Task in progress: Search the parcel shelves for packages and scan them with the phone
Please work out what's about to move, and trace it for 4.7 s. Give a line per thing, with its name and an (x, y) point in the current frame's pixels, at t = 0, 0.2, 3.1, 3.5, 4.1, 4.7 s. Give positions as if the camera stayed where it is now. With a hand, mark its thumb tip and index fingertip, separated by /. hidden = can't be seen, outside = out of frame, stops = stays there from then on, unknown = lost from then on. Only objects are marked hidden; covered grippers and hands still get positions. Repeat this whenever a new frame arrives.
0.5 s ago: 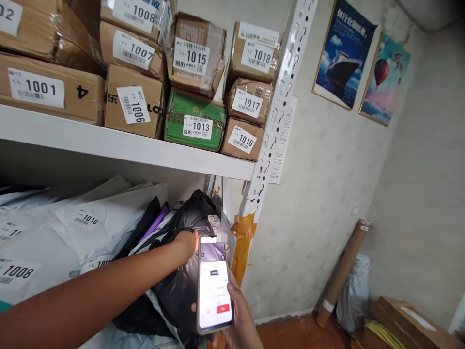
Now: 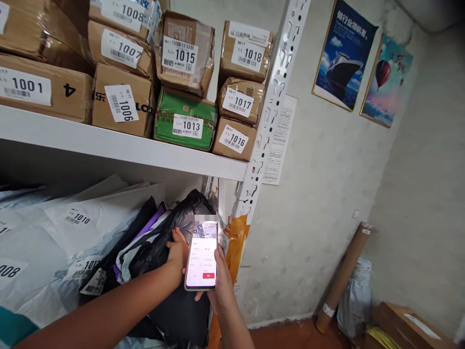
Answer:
smartphone: (202, 254) (202, 254) outside outside hidden hidden
black plastic mailer bag: (178, 257) (178, 259) (191, 259) stops
left hand: (191, 260)/(189, 238) (182, 256)/(185, 236) outside outside outside unknown
right hand: (214, 249)/(210, 238) (214, 248)/(210, 238) outside outside unknown

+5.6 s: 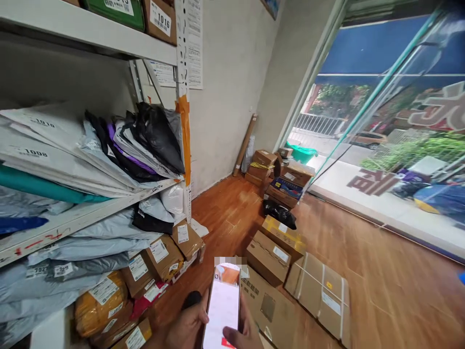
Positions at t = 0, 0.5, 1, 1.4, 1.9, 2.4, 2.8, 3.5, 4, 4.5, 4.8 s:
smartphone: (223, 308) (208, 251) (201, 224) (189, 213) (183, 200) (183, 198) (184, 198) (198, 207) (224, 248) outside outside
left hand: (208, 318)/(225, 284) (184, 193)/(179, 186) (172, 200)/(167, 204) (168, 202)/(162, 207) (168, 202)/(160, 208) (166, 204)/(159, 209) (166, 203)/(159, 209) (181, 197)/(178, 197) (203, 234)/(213, 240) unknown

